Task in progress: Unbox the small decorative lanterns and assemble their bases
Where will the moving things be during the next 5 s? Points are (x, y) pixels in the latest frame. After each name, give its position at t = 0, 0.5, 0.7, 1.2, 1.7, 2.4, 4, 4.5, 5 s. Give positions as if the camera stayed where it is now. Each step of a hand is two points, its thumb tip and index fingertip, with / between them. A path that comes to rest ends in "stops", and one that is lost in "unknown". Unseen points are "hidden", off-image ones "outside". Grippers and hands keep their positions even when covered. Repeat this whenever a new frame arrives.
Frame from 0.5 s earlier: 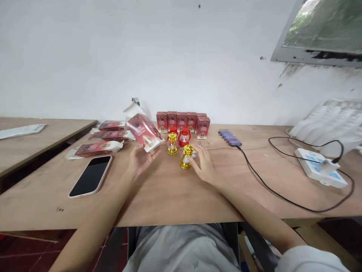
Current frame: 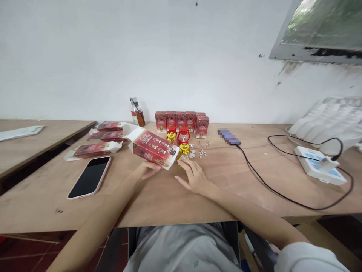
red lantern box: (154, 149) (160, 155) (161, 156) (166, 153) (164, 150) (166, 151) hidden hidden (97, 139)
left hand: (160, 164)/(164, 152) (168, 174)/(172, 164) (169, 175)/(173, 165) (164, 162)/(172, 157) (160, 153)/(170, 153) (161, 154)/(169, 151) unknown
right hand: (177, 178)/(177, 161) (176, 180)/(181, 163) (178, 177)/(182, 162) (179, 176)/(180, 174) (179, 177)/(174, 169) (181, 176)/(176, 171) (189, 168)/(187, 156) (187, 165)/(190, 148) (185, 166)/(190, 147)

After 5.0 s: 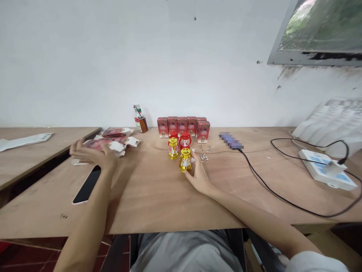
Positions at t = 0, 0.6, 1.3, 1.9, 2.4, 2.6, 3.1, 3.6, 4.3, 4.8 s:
gold mini lantern: (186, 160) (181, 168) (185, 173) (183, 167) (179, 164) (179, 164) (178, 163) (179, 165) stops
thin wire lantern handle: hidden hidden hidden (198, 161) (194, 158) (193, 158) (193, 157) (195, 159) (213, 150) (214, 147)
left hand: (106, 142)/(86, 138) (182, 178)/(182, 163) (184, 186)/(184, 168) (181, 171)/(184, 163) (180, 168)/(181, 160) (179, 169)/(180, 159) (178, 171)/(178, 160) (178, 174)/(180, 161) stops
right hand: (187, 171)/(192, 152) (193, 171)/(186, 161) (188, 164)/(188, 170) (201, 154)/(202, 158) (188, 165)/(189, 166) (187, 166)/(189, 167) (189, 165)/(194, 168) (193, 161)/(198, 165) (221, 142)/(220, 144) (219, 144)/(218, 144)

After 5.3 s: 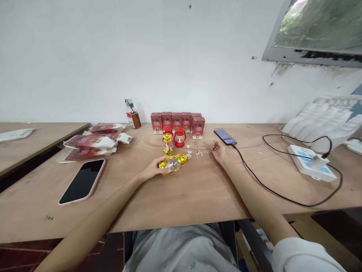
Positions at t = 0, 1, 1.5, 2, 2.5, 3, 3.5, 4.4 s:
left hand: (172, 171)/(175, 159) (172, 171)/(175, 159) (172, 171)/(175, 159) (172, 170)/(175, 159) (170, 162)/(169, 154) (171, 165)/(172, 156) (170, 161)/(174, 155) (169, 161)/(170, 165)
right hand: (217, 140)/(215, 142) (215, 144)/(217, 147) (209, 142)/(210, 144) (203, 143)/(205, 147) (197, 147)/(198, 142) (181, 162)/(171, 154) (181, 163)/(174, 153) (184, 162)/(176, 153)

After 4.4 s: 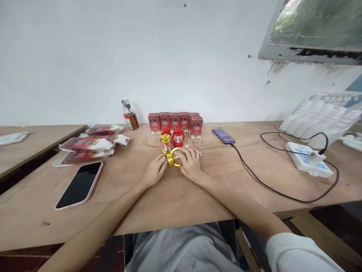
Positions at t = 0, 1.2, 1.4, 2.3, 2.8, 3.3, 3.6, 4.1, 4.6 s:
gold mini lantern: (174, 158) (204, 139) (203, 139) (171, 156) (170, 158) (170, 158) (171, 159) (172, 160) (172, 162)
white round battery cover: hidden (200, 137) (200, 137) (174, 153) (175, 155) hidden hidden hidden hidden
left hand: (167, 162)/(168, 165) (186, 143)/(187, 143) (186, 142)/(188, 143) (174, 162)/(165, 151) (167, 168)/(171, 149) (169, 169)/(176, 160) (171, 171)/(177, 161) (174, 172)/(178, 164) (174, 173)/(177, 165)
right hand: (183, 162)/(174, 153) (205, 144)/(208, 135) (204, 143)/(208, 135) (179, 162)/(180, 150) (176, 165)/(173, 156) (178, 162)/(175, 152) (178, 163)/(177, 154) (179, 165)/(179, 157) (179, 168)/(180, 159)

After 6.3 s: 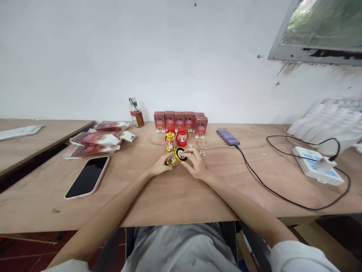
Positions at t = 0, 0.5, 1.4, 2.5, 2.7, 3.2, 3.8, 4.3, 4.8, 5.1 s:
gold mini lantern: (176, 157) (176, 157) (175, 160) (179, 158) (180, 157) (175, 152) (172, 147) (174, 150) stops
left hand: (172, 168)/(180, 154) (172, 169)/(181, 156) (172, 170)/(180, 159) (170, 162)/(177, 147) (169, 158)/(179, 146) (169, 159)/(171, 144) (176, 154)/(171, 146) (175, 158)/(172, 148) stops
right hand: (182, 162)/(179, 155) (182, 162)/(180, 156) (181, 158)/(183, 160) (188, 156)/(187, 158) (187, 157)/(186, 158) (192, 151)/(195, 155) (213, 144)/(212, 145) (214, 143)/(208, 143) (200, 148)/(197, 148) (198, 152)/(195, 150)

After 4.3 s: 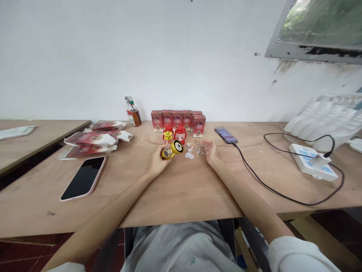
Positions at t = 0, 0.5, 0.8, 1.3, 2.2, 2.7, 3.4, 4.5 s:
gold mini lantern: (171, 150) (171, 150) (171, 150) (171, 150) (173, 150) (174, 152) (180, 138) (180, 140)
left hand: (173, 157)/(170, 147) (172, 158)/(170, 148) (172, 158)/(170, 148) (172, 158)/(170, 149) (176, 159)/(174, 150) (176, 158)/(171, 149) (176, 165)/(178, 163) (176, 165)/(178, 163)
right hand: (212, 141)/(206, 142) (198, 147)/(194, 146) (196, 150)/(193, 149) (198, 150)/(195, 147) (187, 155)/(182, 150) (185, 156)/(181, 148) (181, 143)/(184, 142) (193, 137)/(196, 131)

